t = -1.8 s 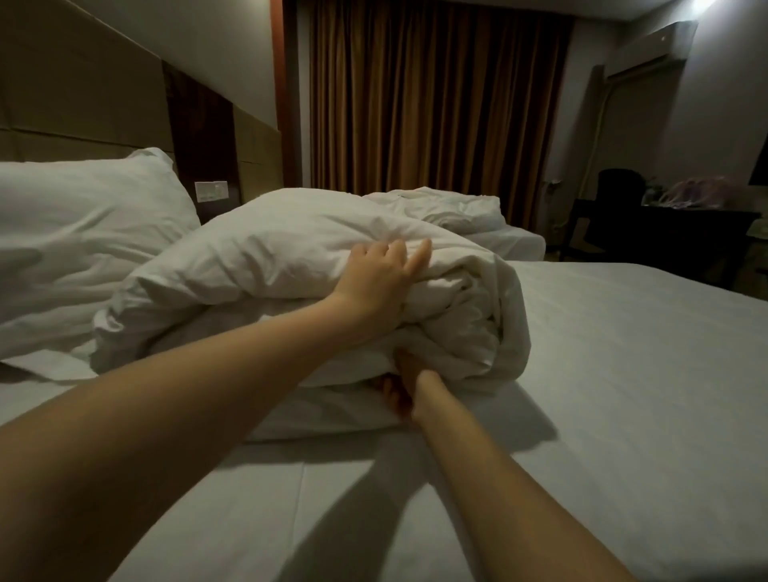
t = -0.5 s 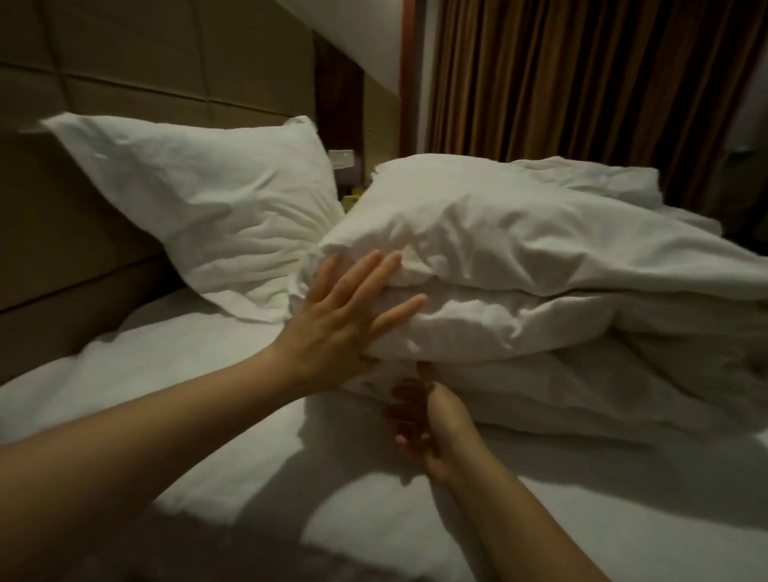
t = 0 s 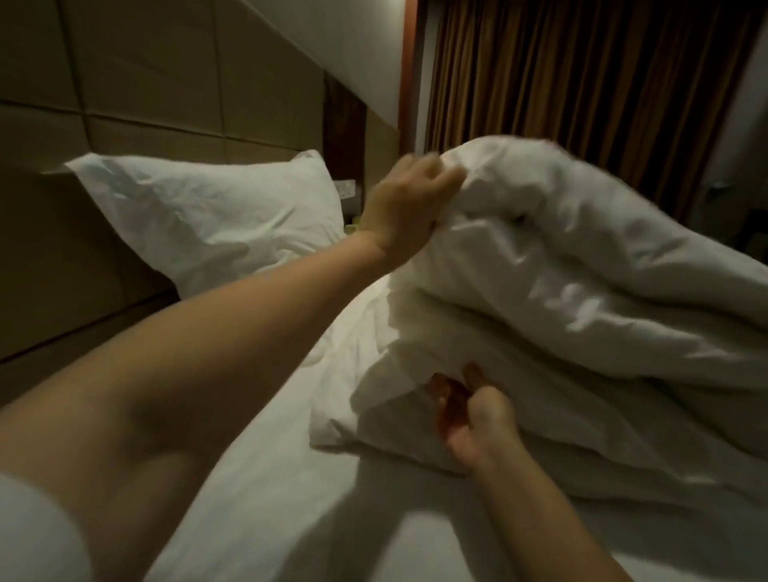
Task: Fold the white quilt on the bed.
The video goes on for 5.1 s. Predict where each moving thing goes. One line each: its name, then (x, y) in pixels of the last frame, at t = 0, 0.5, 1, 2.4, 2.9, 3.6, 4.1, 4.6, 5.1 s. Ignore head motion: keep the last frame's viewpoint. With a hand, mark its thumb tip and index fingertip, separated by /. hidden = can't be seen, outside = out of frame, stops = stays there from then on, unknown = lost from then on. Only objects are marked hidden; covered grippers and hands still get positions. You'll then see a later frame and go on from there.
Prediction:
white quilt: (552, 300) (511, 310) (486, 310) (486, 308) (473, 314) (472, 301) (511, 304) (459, 303) (446, 306)
left hand: (428, 197)/(446, 176) (353, 387)/(330, 332) (325, 416)/(332, 403) unknown
right hand: (459, 363)/(440, 373) (405, 416)/(383, 436) (357, 350)/(349, 355) (330, 426)/(327, 365) (316, 449)/(303, 389) (491, 228)/(499, 211) (551, 291)/(578, 282) (532, 325)/(555, 302) (386, 292)/(392, 284)

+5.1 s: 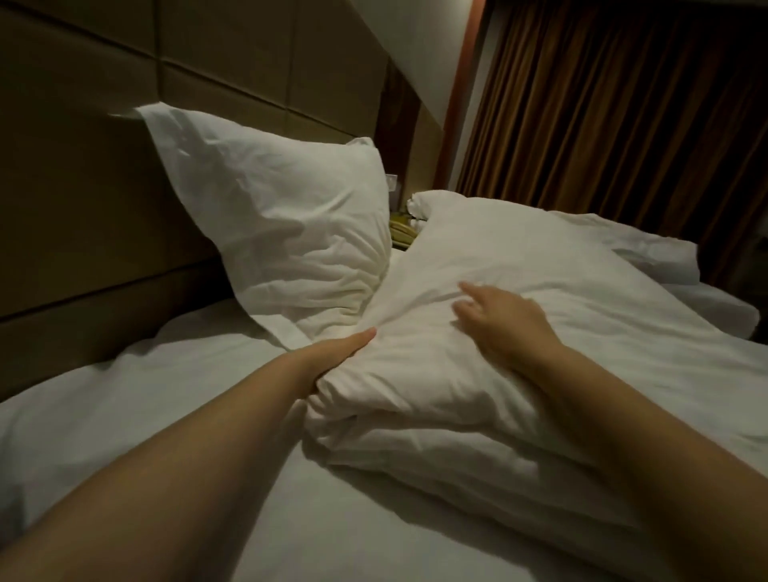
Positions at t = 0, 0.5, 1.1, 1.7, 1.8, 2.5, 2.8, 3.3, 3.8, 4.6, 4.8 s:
white quilt: (528, 330) (520, 328) (540, 311) (529, 335) (525, 336) (542, 350) (560, 374) (564, 357) (581, 362) (576, 303) (577, 291)
left hand: (377, 330)/(351, 350) (376, 358)/(357, 361) (507, 305)/(495, 273) (499, 330)/(487, 294) (499, 330)/(487, 294) (525, 400)/(529, 383) (525, 543)/(529, 444) (486, 400)/(526, 389) (490, 452)/(477, 449) outside outside
right hand: (455, 302)/(457, 293) (417, 329)/(414, 304) (531, 316)/(542, 288) (522, 342)/(535, 311) (522, 342)/(535, 311) (535, 352)/(537, 321) (553, 431)/(540, 388) (576, 473)/(579, 414) (617, 491)/(625, 480) outside outside

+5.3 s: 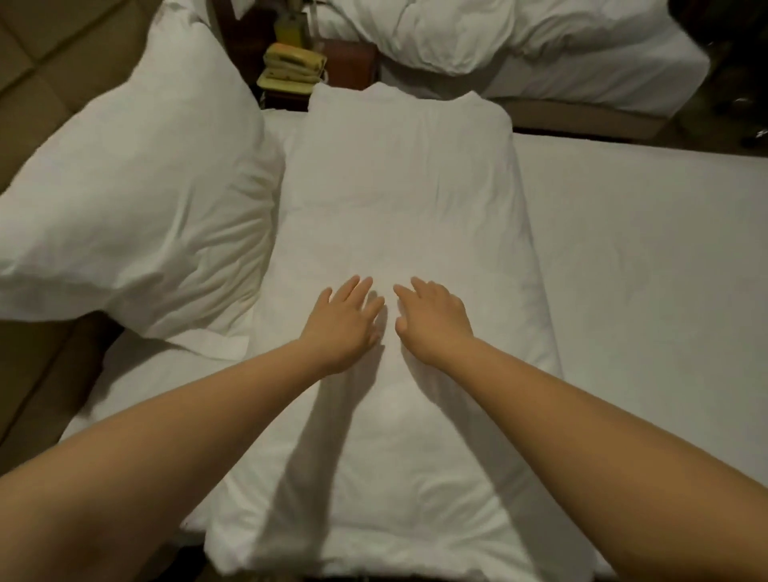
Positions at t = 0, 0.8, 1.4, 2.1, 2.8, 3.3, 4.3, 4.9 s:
white quilt: (408, 300) (404, 190) (404, 167) (397, 189) (400, 189) (409, 183) (404, 201) (396, 225)
left hand: (379, 323)/(380, 287) (343, 126)/(296, 125) (385, 111)/(382, 103) (375, 139)/(373, 138) (396, 170)/(394, 162) (387, 147)/(387, 140) (391, 200)/(387, 182) (393, 244)/(393, 232)
right hand: (399, 309)/(396, 278) (415, 145)/(438, 125) (422, 127)/(435, 116) (415, 149)/(422, 145) (417, 140)/(427, 134) (434, 152)/(442, 144) (422, 198)/(431, 190) (410, 244)/(414, 227)

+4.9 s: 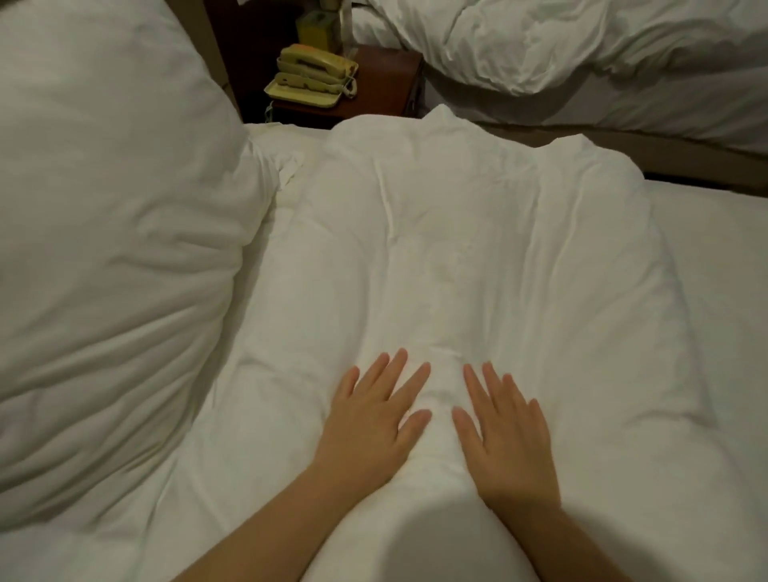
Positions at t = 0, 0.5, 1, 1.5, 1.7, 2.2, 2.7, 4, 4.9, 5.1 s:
white quilt: (438, 366) (446, 448) (453, 445) (459, 369) (455, 346) (453, 391) (439, 395) outside outside hidden
left hand: (429, 409)/(429, 362) (404, 485)/(399, 427) (375, 545)/(374, 500) (404, 381)/(430, 375) (403, 389)/(438, 379) (370, 402)/(415, 385) (336, 393)/(371, 382) outside unknown
right hand: (466, 412)/(473, 361) (445, 505)/(448, 435) (470, 560)/(471, 525) (481, 407)/(451, 362) (468, 396)/(446, 375) (511, 425)/(479, 389) (524, 416)/(502, 395) outside unknown

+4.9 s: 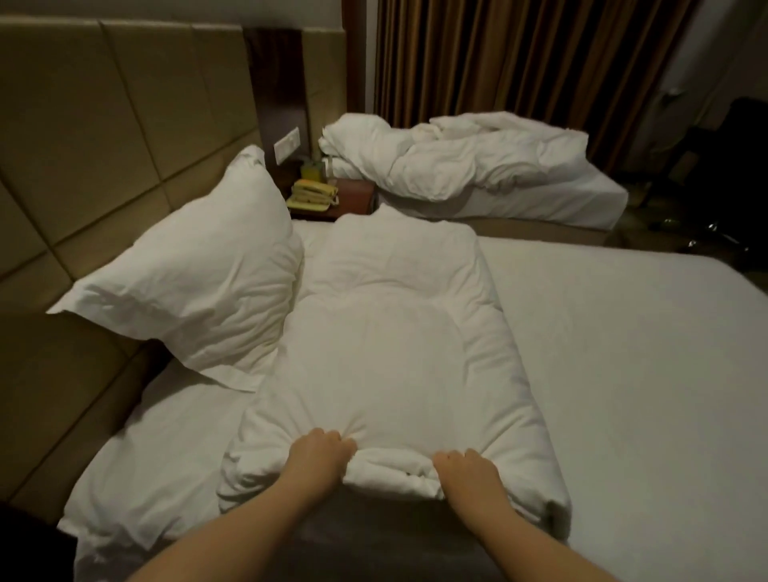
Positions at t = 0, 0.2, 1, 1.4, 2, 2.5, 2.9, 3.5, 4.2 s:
white quilt: (390, 336) (392, 336) (395, 331) (387, 308) (386, 332) (391, 328) stops
left hand: (337, 452)/(347, 438) (342, 487)/(347, 474) (391, 374)/(404, 347) (380, 330)/(391, 326) (377, 352)/(384, 347) (365, 347)/(366, 315) (345, 347)/(353, 318) (337, 357)/(344, 323) (312, 362)/(308, 347)
right hand: (444, 459)/(437, 453) (464, 498)/(451, 499) (412, 369)/(410, 364) (377, 320)/(379, 299) (382, 350)/(382, 335) (413, 352)/(414, 321) (443, 354)/(434, 324) (453, 364)/(445, 332) (483, 375)/(476, 370)

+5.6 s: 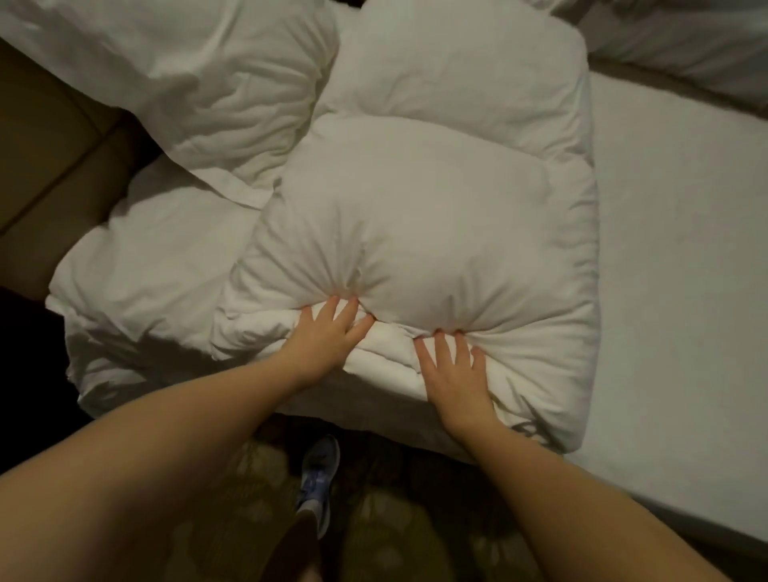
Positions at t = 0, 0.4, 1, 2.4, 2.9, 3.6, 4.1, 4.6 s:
white quilt: (432, 192) (439, 154) (463, 49) (361, 217) (322, 164) (423, 61) (476, 21) (493, 44)
left hand: (311, 363)/(346, 325) (359, 218)/(387, 185) (409, 102)/(467, 2) (276, 416)/(294, 373) (258, 328)/(305, 278) outside outside outside
right hand: (443, 397)/(430, 354) (464, 250)/(457, 236) (514, 55)/(506, 38) (350, 419)/(352, 390) (352, 391)/(364, 316) (478, 13)/outside outside (541, 4)/outside

